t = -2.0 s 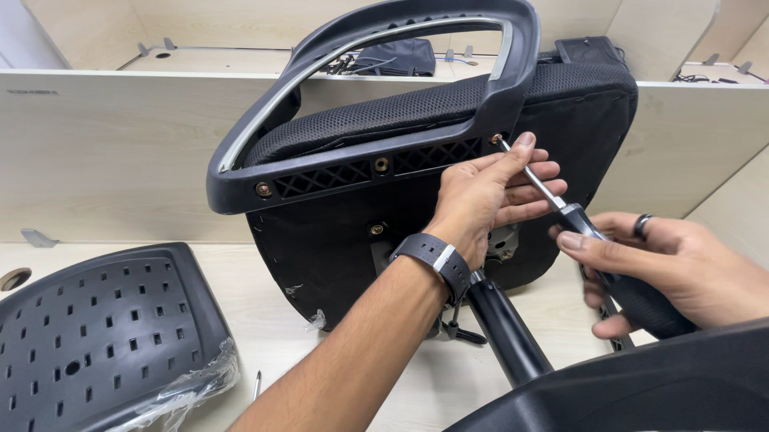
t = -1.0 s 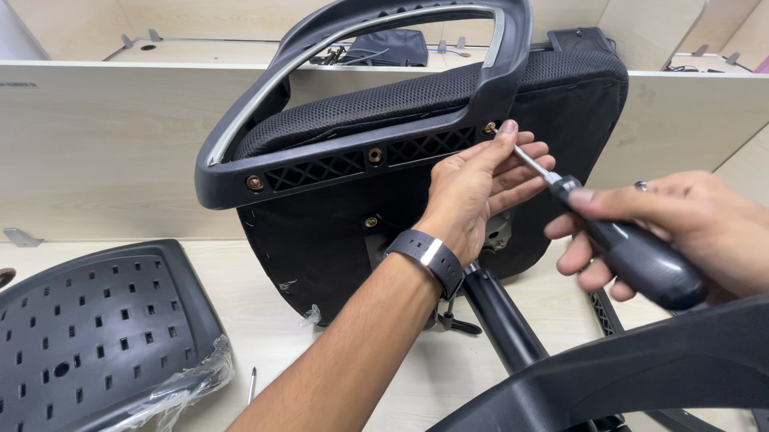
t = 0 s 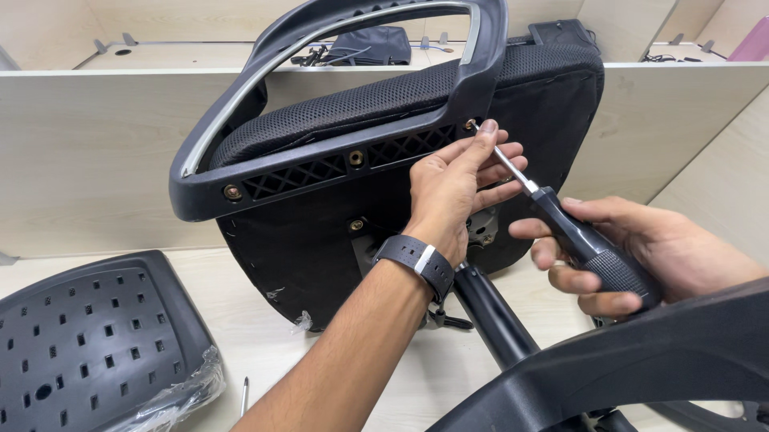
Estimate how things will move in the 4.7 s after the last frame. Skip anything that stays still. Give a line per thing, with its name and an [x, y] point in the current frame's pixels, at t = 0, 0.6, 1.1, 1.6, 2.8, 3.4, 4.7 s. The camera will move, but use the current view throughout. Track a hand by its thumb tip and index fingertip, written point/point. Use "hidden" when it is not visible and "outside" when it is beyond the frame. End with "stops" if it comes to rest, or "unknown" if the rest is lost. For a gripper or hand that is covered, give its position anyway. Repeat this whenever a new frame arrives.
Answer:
large black-handled screwdriver: [561, 218] [565, 209] [565, 213] [563, 214] [554, 213] [545, 208] [557, 207]
left hand: [491, 124]/[507, 138] [497, 127]/[519, 139] [506, 133]/[524, 151] [510, 132]/[520, 151] [509, 123]/[514, 146] [501, 121]/[505, 140] [500, 126]/[510, 143]
right hand: [574, 201]/[528, 237] [584, 184]/[535, 206] [567, 198]/[554, 232] [557, 215]/[567, 235] [548, 207]/[549, 227] [556, 186]/[525, 214] [558, 169]/[525, 213]

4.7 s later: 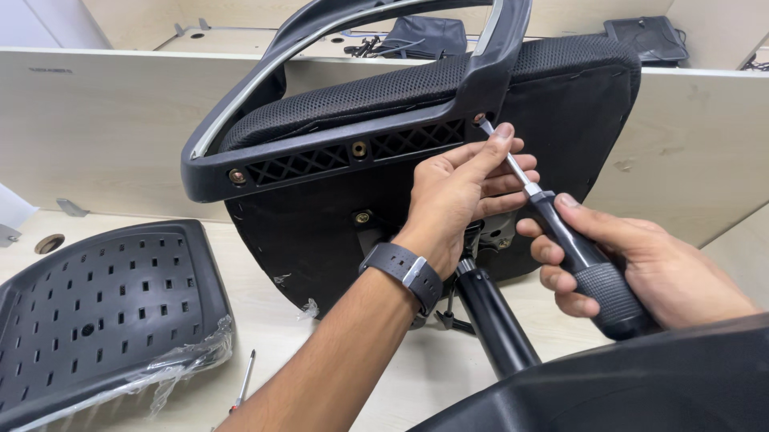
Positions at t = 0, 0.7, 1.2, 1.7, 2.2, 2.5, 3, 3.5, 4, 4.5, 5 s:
large black-handled screwdriver: [559, 224] [572, 219] [564, 225] [563, 217] [568, 216] [570, 220] [579, 218] [571, 217] [583, 202] [574, 213] [574, 208]
left hand: [506, 131]/[521, 149] [512, 123]/[527, 139] [460, 122]/[408, 37] [436, 168]/[395, 93] [434, 169]/[407, 70] [436, 170]/[393, 92] [436, 170]/[396, 81] [436, 171]/[396, 82] [436, 170]/[394, 84] [437, 171]/[393, 85] [436, 170]/[398, 76]
right hand: [561, 183]/[521, 227] [581, 195]/[541, 230] [571, 208]/[542, 236] [584, 189]/[541, 215] [578, 183]/[535, 227] [579, 196]/[547, 232] [581, 200]/[572, 236] [573, 182]/[543, 227] [590, 172]/[581, 187] [567, 182]/[554, 224] [585, 171]/[571, 225]

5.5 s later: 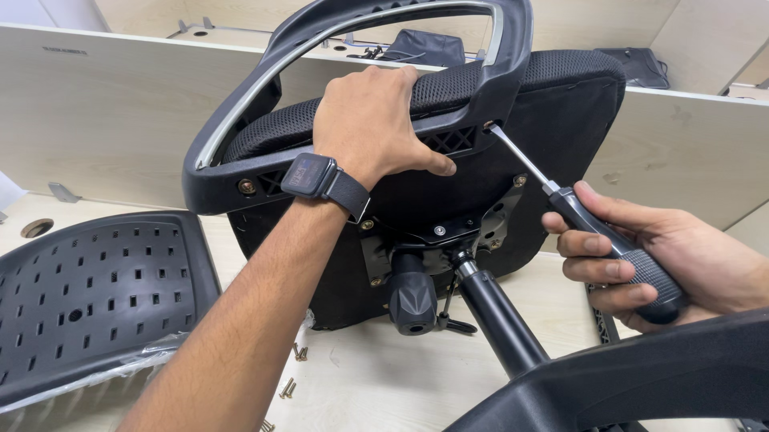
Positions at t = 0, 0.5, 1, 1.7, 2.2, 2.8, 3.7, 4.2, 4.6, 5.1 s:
left hand: [445, 174]/[407, 87] [447, 173]/[404, 99] [449, 172]/[398, 110] stops
right hand: [591, 186]/[549, 230] [583, 192]/[546, 229] [591, 203]/[553, 238] [568, 205]/[558, 246] [571, 209]/[559, 249] [589, 195]/[552, 234] [590, 195]/[561, 229] [584, 191]/[547, 231] [584, 198]/[552, 234] [577, 196]/[545, 232]

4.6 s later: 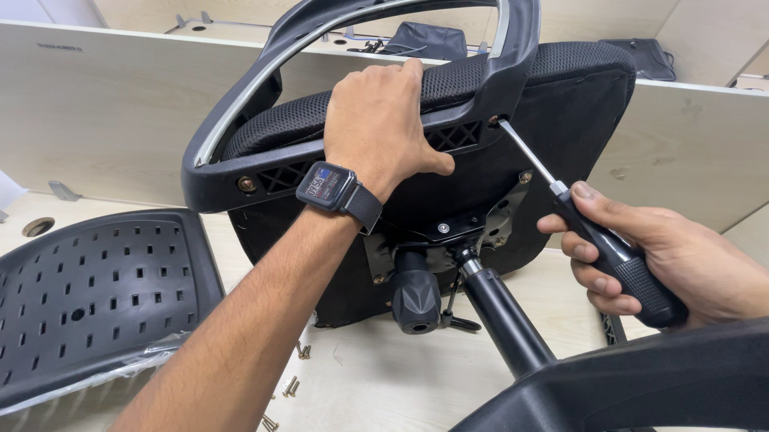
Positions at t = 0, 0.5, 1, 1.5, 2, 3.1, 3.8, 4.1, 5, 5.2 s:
right hand: [593, 194]/[559, 231] [587, 192]/[552, 229] [589, 191]/[551, 228] [587, 187]/[547, 227] [585, 188]/[566, 229] [594, 187]/[552, 219] [598, 185]/[557, 220] [603, 173]/[561, 200] [596, 185]/[551, 220] [590, 204]/[564, 219]

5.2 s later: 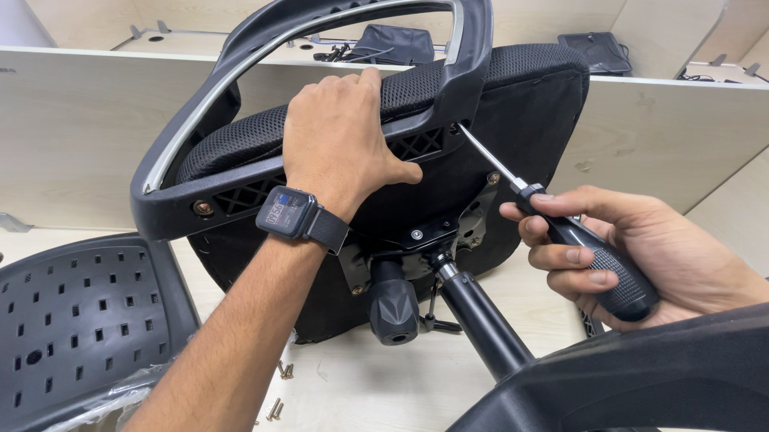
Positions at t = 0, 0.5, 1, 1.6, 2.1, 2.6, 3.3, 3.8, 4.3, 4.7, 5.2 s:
large black-handled screwdriver: [552, 218] [562, 205] [554, 206] [557, 209] [557, 213] [560, 206] [557, 212] [557, 214] [557, 211] [561, 207] [564, 201]
right hand: [550, 199]/[528, 215] [572, 169]/[521, 194] [557, 174]/[513, 202] [553, 177]/[512, 210] [555, 183]/[515, 213] [565, 176]/[529, 188] [557, 184]/[515, 214] [557, 189]/[517, 217] [559, 180]/[507, 213] [560, 178]/[524, 207] [566, 170]/[532, 184]

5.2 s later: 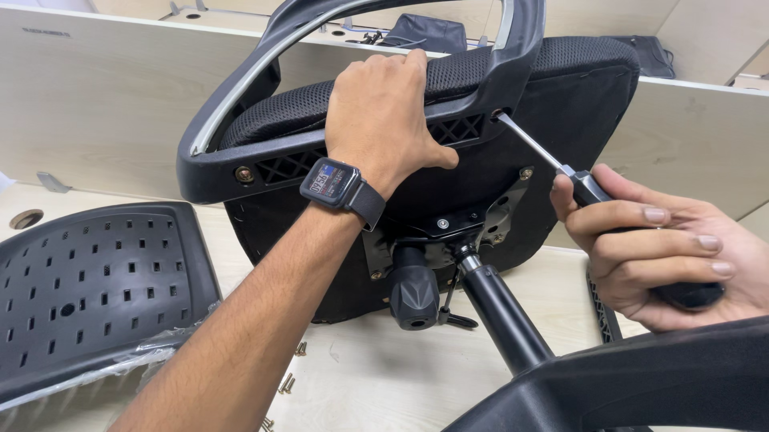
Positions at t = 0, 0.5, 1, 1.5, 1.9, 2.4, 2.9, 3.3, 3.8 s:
large black-handled screwdriver: [603, 204] [593, 211] [598, 214] [599, 206] [596, 213] [593, 213] [591, 215] [589, 217] [595, 207]
left hand: [452, 154]/[405, 90] [452, 157]/[404, 91] [449, 161]/[402, 97] [449, 157]/[401, 92] [451, 158]/[401, 94] [450, 157]/[403, 92] [521, 147]/[499, 163] [520, 125]/[548, 141] [523, 126]/[542, 137]
right hand: [607, 173]/[571, 184] [596, 176]/[550, 209] [598, 176]/[568, 207] [610, 176]/[568, 192] [588, 177]/[562, 208] [601, 173]/[549, 203] [597, 177]/[545, 211] [593, 182]/[587, 229] [604, 170]/[571, 198]

